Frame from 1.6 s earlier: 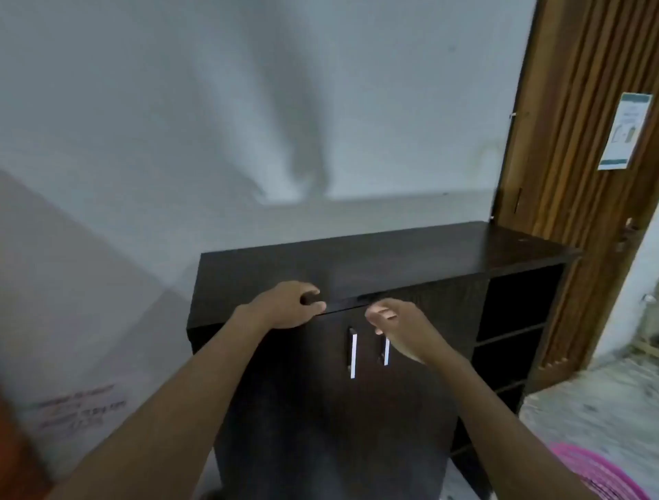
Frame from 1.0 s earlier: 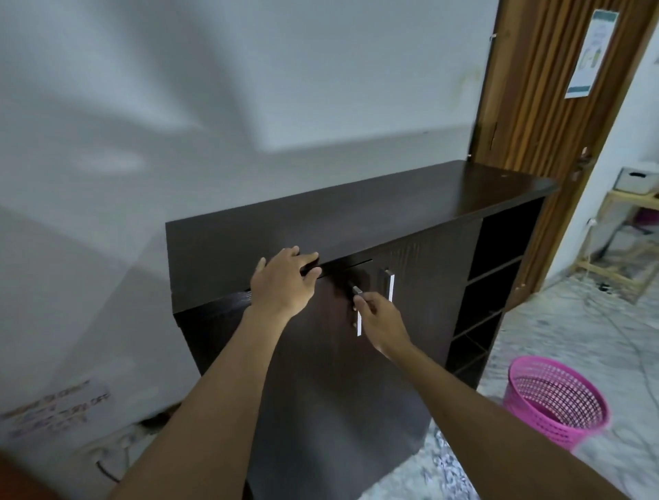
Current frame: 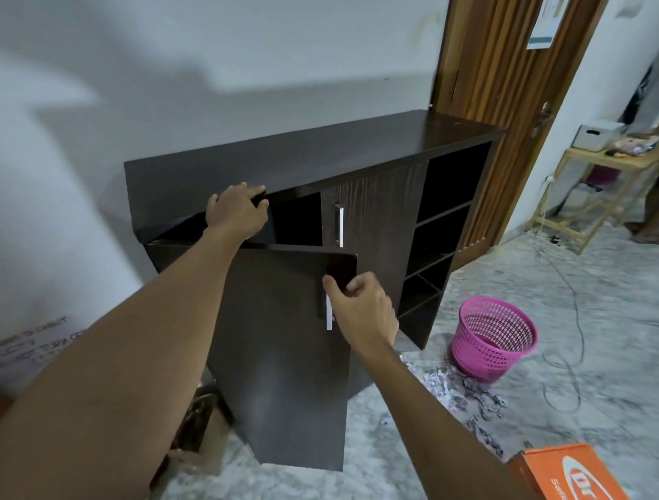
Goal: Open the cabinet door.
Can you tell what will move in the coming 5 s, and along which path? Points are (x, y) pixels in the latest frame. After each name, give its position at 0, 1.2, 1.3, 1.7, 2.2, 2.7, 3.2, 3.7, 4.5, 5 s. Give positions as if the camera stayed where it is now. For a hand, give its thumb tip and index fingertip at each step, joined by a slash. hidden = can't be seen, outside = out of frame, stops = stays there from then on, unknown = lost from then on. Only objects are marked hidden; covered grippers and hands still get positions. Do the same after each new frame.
dark cabinet door with silver handle: (276, 361) (198, 485) (191, 479) (97, 364) stops
dark cabinet door with silver handle: (376, 263) (376, 263) (376, 263) (376, 263) (367, 263) (367, 262) (386, 276) (437, 287) (457, 276) (454, 283)
left hand: (264, 199)/(260, 184) (236, 229)/(234, 195) (239, 228)/(235, 196) (258, 209)/(255, 189) (311, 185)/(301, 171) (318, 182)/(309, 168) (316, 183)/(311, 172) (334, 180)/(332, 174) (371, 171)/(366, 161) (420, 222)/(411, 208)
right hand: (328, 277)/(348, 290) (157, 412)/(162, 340) (172, 404)/(167, 349) (330, 250)/(327, 250) (333, 205)/(337, 209) (344, 207)/(344, 217) (392, 227)/(393, 243) (486, 220)/(488, 220) (522, 212)/(535, 190) (524, 273)/(527, 257)

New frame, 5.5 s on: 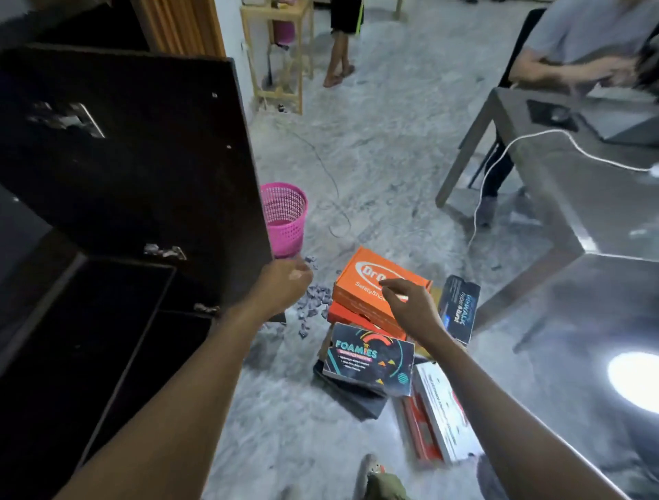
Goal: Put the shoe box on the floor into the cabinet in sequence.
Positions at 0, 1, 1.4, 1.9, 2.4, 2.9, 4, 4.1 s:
black Skechers Foamies shoe box: (369, 359) (368, 376) (335, 387) (252, 406) (219, 415) (184, 426) (129, 435) (124, 435)
left hand: (309, 275)/(311, 273) (341, 347)/(338, 348) (299, 353)/(303, 359) (209, 394)/(208, 396) (199, 421)/(191, 422) (177, 440)/(154, 453) (144, 448)/(104, 450) (141, 448)/(100, 451)
right hand: (384, 292)/(377, 286) (401, 352)/(393, 354) (369, 339)/(362, 350) (271, 341)/(269, 349) (224, 347)/(220, 359) (190, 377)/(193, 376) (142, 406)/(135, 394) (137, 408)/(129, 396)

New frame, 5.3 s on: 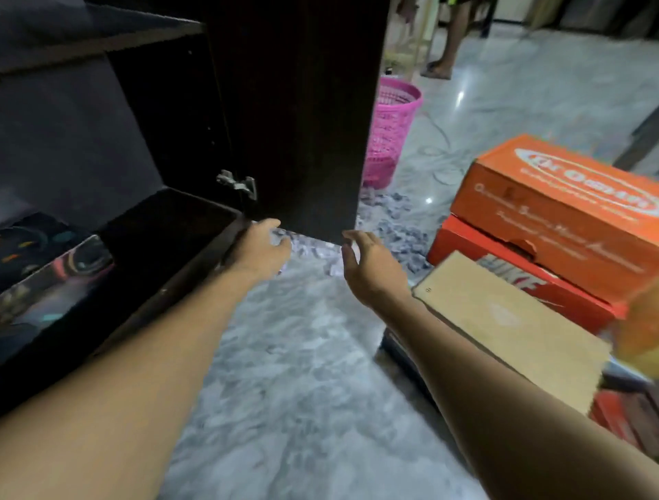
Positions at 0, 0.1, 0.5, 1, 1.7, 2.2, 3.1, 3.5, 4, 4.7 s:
tan cardboard shoe box with diamond logo: (510, 330) (510, 330) (514, 331) (509, 330) (312, 209) (101, 239) outside outside outside outside
left hand: (286, 237)/(278, 222) (341, 238)/(329, 223) (461, 293)/(432, 271) (425, 292)/(415, 300) (232, 203)/(226, 208) (25, 268)/outside outside outside outside (281, 232)/(278, 224)
right hand: (344, 243)/(345, 229) (394, 261)/(393, 247) (519, 335)/(535, 331) (543, 348)/(589, 350) (354, 248)/(389, 206) (178, 241)/(200, 200) (44, 253)/(88, 206) (25, 267)/(42, 216) (53, 258)/(43, 232) (333, 259)/(339, 236)

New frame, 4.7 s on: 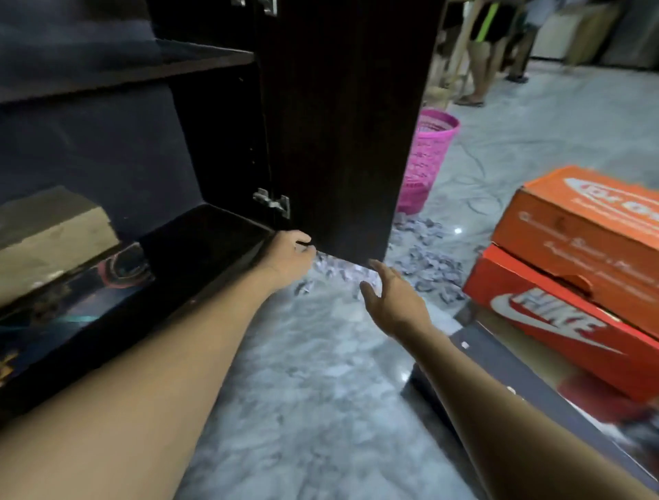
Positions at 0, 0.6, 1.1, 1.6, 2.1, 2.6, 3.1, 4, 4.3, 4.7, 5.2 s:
dark Onitsuka Tiger shoe box: (515, 402) (526, 423) (510, 417) (466, 342) (282, 224) (107, 217) (27, 216) outside outside stops
left hand: (312, 248)/(309, 240) (483, 357)/(458, 341) (435, 358)/(420, 360) (399, 296)/(383, 302) (175, 199)/(168, 222) outside outside outside (43, 219)/outside (251, 200)/(249, 199) (486, 286)/(486, 300)
right hand: (364, 279)/(372, 257) (563, 444)/(585, 442) (580, 457)/(630, 473) (537, 377)/(565, 386) (366, 214)/(378, 217) (199, 170)/(207, 178) (108, 155)/(127, 165) (58, 185)/(79, 161) (135, 176)/(146, 168) (311, 197)/(312, 188) (580, 325)/(573, 316)

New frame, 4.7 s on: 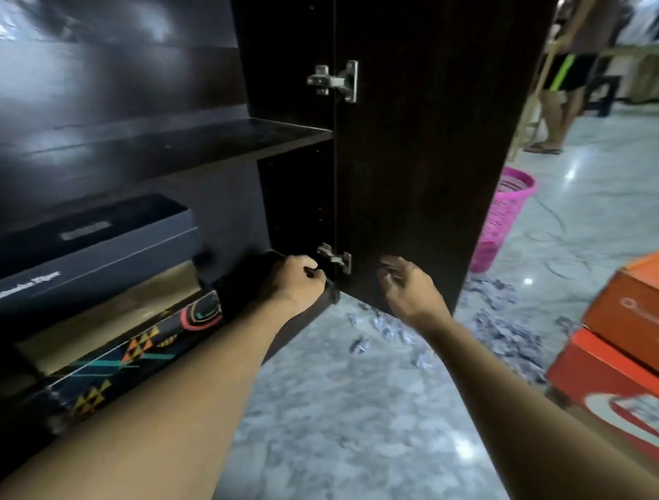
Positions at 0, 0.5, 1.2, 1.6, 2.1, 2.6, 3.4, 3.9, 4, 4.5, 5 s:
white Skechers Arch Fit shoe box: hidden hidden hidden hidden hidden outside (336, 311) (314, 276) (313, 273) (294, 260) (293, 259)
left hand: (321, 270)/(319, 267) (584, 399)/(586, 417) outside outside outside outside (312, 295)/(336, 321) (300, 277)/(307, 292) (307, 280)/(301, 282) (297, 285)/(280, 276) (294, 286)/(277, 279)
right hand: (379, 270)/(379, 259) outside unknown

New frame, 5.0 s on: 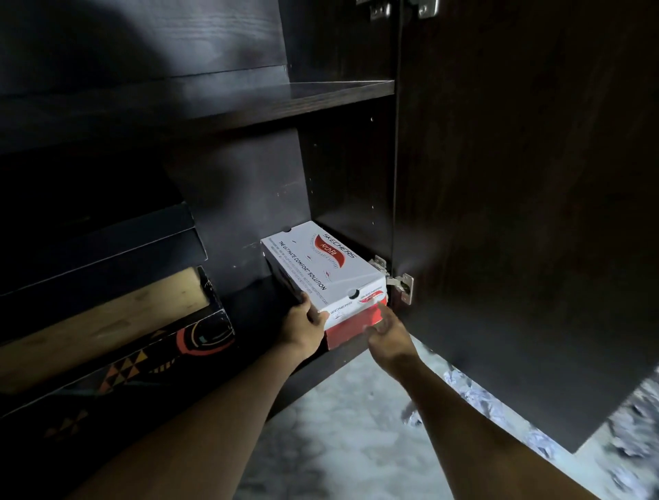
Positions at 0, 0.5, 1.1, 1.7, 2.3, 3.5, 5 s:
white Skechers Arch Fit shoe box: (324, 276) (303, 281) stops
left hand: (325, 313)/(305, 299) (414, 312)/(394, 291) unknown
right hand: (366, 329)/(372, 305) (500, 368)/(497, 335) unknown

